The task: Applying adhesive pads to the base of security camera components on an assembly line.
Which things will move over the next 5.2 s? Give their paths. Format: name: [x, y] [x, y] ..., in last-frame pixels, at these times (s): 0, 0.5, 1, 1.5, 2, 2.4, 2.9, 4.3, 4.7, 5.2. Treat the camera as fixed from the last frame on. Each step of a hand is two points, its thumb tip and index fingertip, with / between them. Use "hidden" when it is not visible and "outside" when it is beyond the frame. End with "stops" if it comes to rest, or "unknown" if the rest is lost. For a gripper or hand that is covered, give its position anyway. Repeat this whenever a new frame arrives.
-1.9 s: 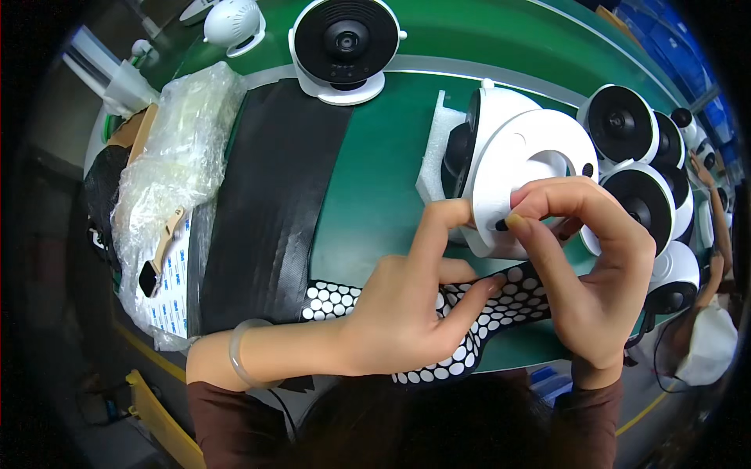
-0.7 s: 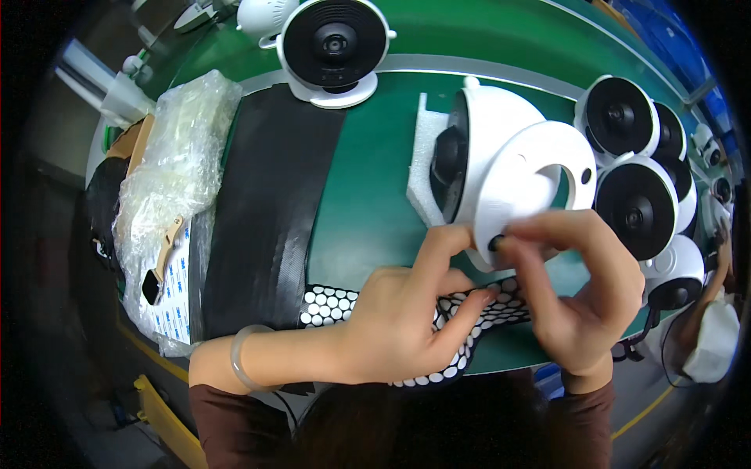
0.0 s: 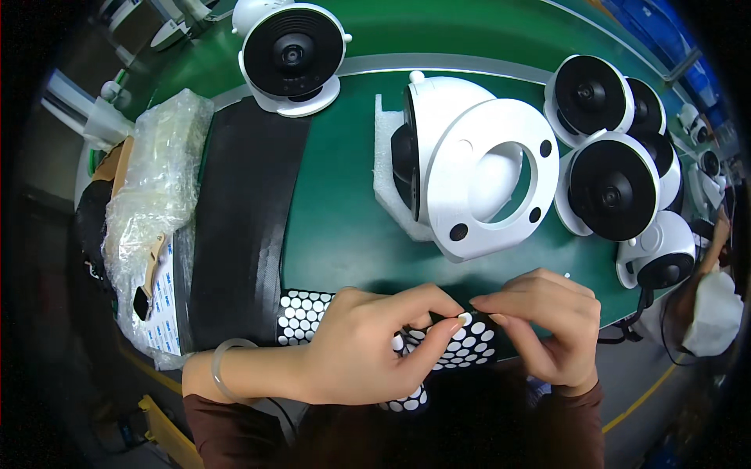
white round camera unit with black face: [472, 164] [472, 164] [472, 164] [479, 161] [470, 162] [472, 165] [466, 167] [455, 181] [452, 180] [449, 162]
black adhesive pad sheet with white dots: [422, 342] [433, 346] [433, 340] [419, 329] [410, 325] [411, 329] [416, 345] [427, 341] [422, 338] [423, 326]
small black round pad: [459, 232] [459, 232] [459, 232] [459, 232] [459, 232] [459, 232] [459, 232] [475, 277] [465, 282] [460, 252]
small black round pad: hidden [479, 309] [527, 326] [487, 165] [478, 163] [476, 161] [456, 173] [492, 183] stops
left hand: [441, 324]/[445, 316] [443, 320]/[443, 316] [432, 313]/[435, 298] [451, 310]/[427, 220] [449, 304]/[430, 216] [445, 312]/[424, 219] [447, 302]/[445, 227] [452, 300]/[464, 278] [440, 304]/[447, 291] [424, 273]/[434, 236]
right hand: [496, 316]/[489, 297] [498, 329]/[494, 311] [537, 325]/[555, 309] [510, 161]/[518, 150] [497, 153]/[497, 144] [493, 131]/[488, 56] [456, 160]/[457, 142] [498, 277]/[503, 259] [485, 277]/[498, 261] [488, 252]/[494, 238]

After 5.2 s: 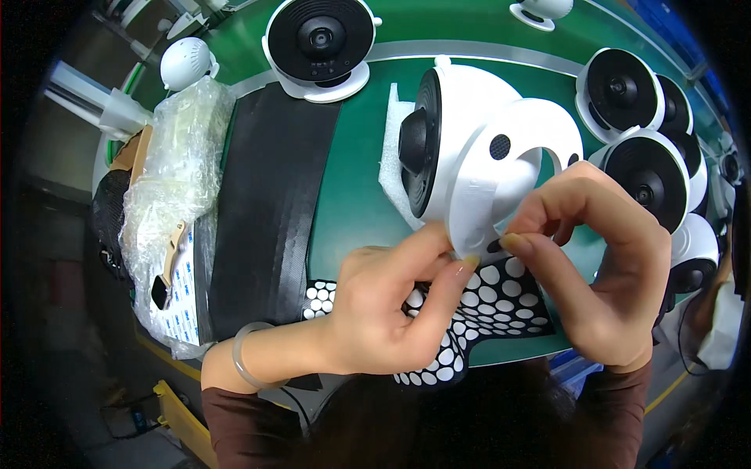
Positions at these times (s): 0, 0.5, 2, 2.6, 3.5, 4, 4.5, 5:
white round camera unit with black face: [483, 152] [483, 149] [481, 168] [483, 166] outside outside outside outside
black adhesive pad sheet with white dots: [455, 322] [447, 323] [450, 336] [451, 337] [444, 315] [445, 311] stops
small black round pad: [495, 246] [482, 239] [480, 257] [480, 257] hidden hidden hidden hidden
left hand: [458, 267]/[470, 228] [459, 270]/[474, 239] [464, 282]/[470, 271] [468, 284]/[456, 288] [492, 288]/[486, 260] [478, 291]/[476, 263] [481, 299]/[483, 272] [480, 295]/[479, 269]
right hand: [526, 247]/[532, 233] [517, 238]/[523, 230] [501, 236]/[514, 237] [551, 219]/[544, 194] [505, 30]/[502, 31] outside [482, 28]/outside outside

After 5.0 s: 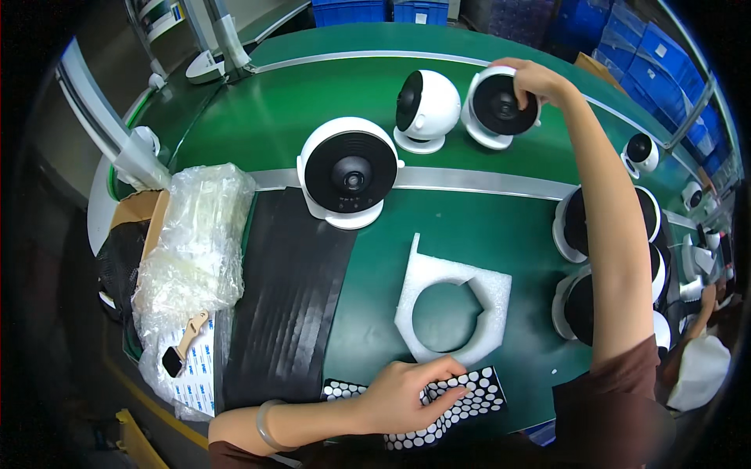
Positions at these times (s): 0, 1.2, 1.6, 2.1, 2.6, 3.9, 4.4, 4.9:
white round camera unit with black face: [501, 106] [566, 137] stops
white round camera unit with black face: [427, 108] [480, 117] [461, 311] [466, 319] stops
black adhesive pad sheet with white dots: [437, 405] [425, 410] [421, 408] [441, 419] [484, 400] [484, 428] [500, 434] [468, 457]
left hand: [460, 394]/[461, 375] [467, 395]/[461, 378] [463, 383]/[456, 366] [474, 406]/[473, 382] [442, 421]/[465, 380] [399, 435]/[403, 430] [442, 459]/[454, 432] outside/[444, 450]
right hand: [522, 101]/[491, 72] [468, 115]/[503, 77] [434, 252]/[463, 241] [502, 382]/[512, 362] [562, 393]/[590, 367] [527, 435]/[518, 422] [517, 451]/[540, 414] [479, 452]/[485, 428]

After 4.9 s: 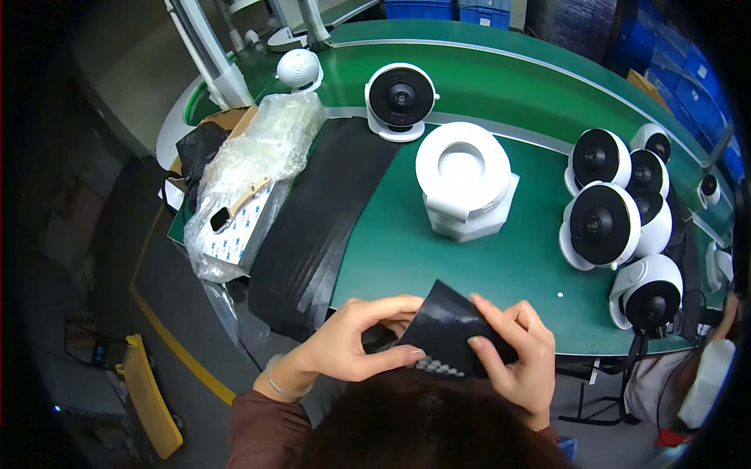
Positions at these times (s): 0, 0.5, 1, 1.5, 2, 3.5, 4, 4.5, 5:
black adhesive pad sheet with white dots: [460, 334] [496, 303] [479, 303] [491, 329] [479, 303] [495, 354] [595, 216] [497, 324] [543, 342]
left hand: [421, 343]/[436, 311] [440, 307]/[439, 245] [414, 306]/[434, 280] [426, 318]/[435, 297] [391, 285]/[397, 278] [426, 296]/[436, 275] [483, 344]/[485, 265] [473, 305]/[480, 301] [454, 305]/[462, 191]
right hand: [473, 343]/[480, 298] [490, 292]/[497, 246] [462, 323]/[480, 270] [483, 332]/[502, 312] [523, 326]/[531, 303] [540, 355]/[540, 357] [571, 287]/[599, 233] [555, 360]/[628, 251] [611, 340]/[608, 336]

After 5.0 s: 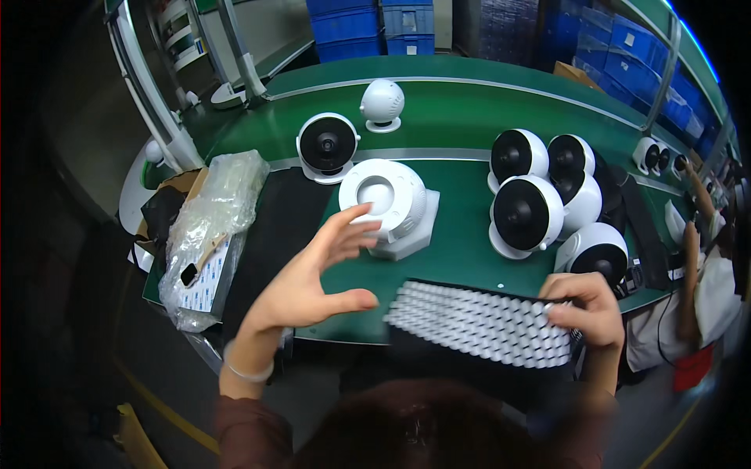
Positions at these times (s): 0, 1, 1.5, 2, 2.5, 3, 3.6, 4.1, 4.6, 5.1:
white round camera unit with black face: [383, 200] [383, 200] [383, 200] [383, 200] [383, 200] [383, 200] [379, 199] [367, 194] [385, 198] [385, 198]
white foam holder: [411, 234] [411, 234] [411, 234] [411, 234] [411, 234] [411, 234] [386, 237] [365, 239] [357, 209] [357, 209]
black adhesive pad sheet with white dots: [481, 328] [441, 299] [427, 310] [411, 296] [399, 294] [416, 278] [446, 290] [459, 308] [451, 298] [431, 292]
left hand: [378, 309]/[375, 217] [393, 315]/[377, 274] [389, 329]/[382, 295] [382, 317]/[384, 305] [368, 288]/[369, 286] [391, 262]/[388, 273] [385, 287]/[383, 286] [374, 278]/[373, 283] [388, 275]/[384, 281] [383, 271]/[377, 275]
right hand: [548, 311]/[546, 309] [469, 313]/[469, 282] [414, 323]/[412, 302] [404, 318]/[388, 298] [403, 278]/[391, 264] [422, 262]/[414, 246] [394, 255]/[420, 162] [389, 245]/[375, 151] [457, 205]/[438, 165] [461, 323]/[481, 281]

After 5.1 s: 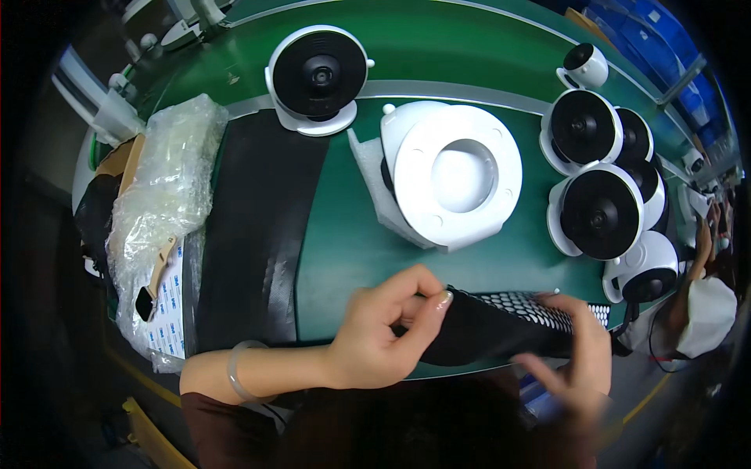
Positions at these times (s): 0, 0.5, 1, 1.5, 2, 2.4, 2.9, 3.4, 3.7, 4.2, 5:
black adhesive pad sheet with white dots: [505, 326] [532, 335] [504, 316] [510, 315] [510, 313] [492, 301] [488, 299] [488, 295] [483, 294] [492, 295] [504, 308]
small black round pad: hidden hidden hidden [464, 305] [462, 295] [502, 269] [456, 222] [459, 222] [455, 225] [448, 232] [448, 232]
left hand: [444, 305]/[434, 310] [459, 321]/[466, 313] [450, 306]/[454, 304] [448, 314]/[443, 313] [443, 308]/[441, 304] [441, 284]/[422, 255] [443, 290]/[421, 219] [442, 287]/[422, 215] [439, 287]/[419, 215] [439, 284]/[425, 235] [443, 297]/[444, 291]
right hand: [526, 350]/[555, 302] [582, 318]/[584, 307] [481, 310]/[485, 283] [479, 310]/[488, 294] [476, 302]/[488, 288] [505, 269]/[510, 263] [474, 221]/[475, 213] [475, 219]/[476, 213] [471, 220]/[473, 214] [477, 205]/[482, 158] [482, 300]/[487, 286]

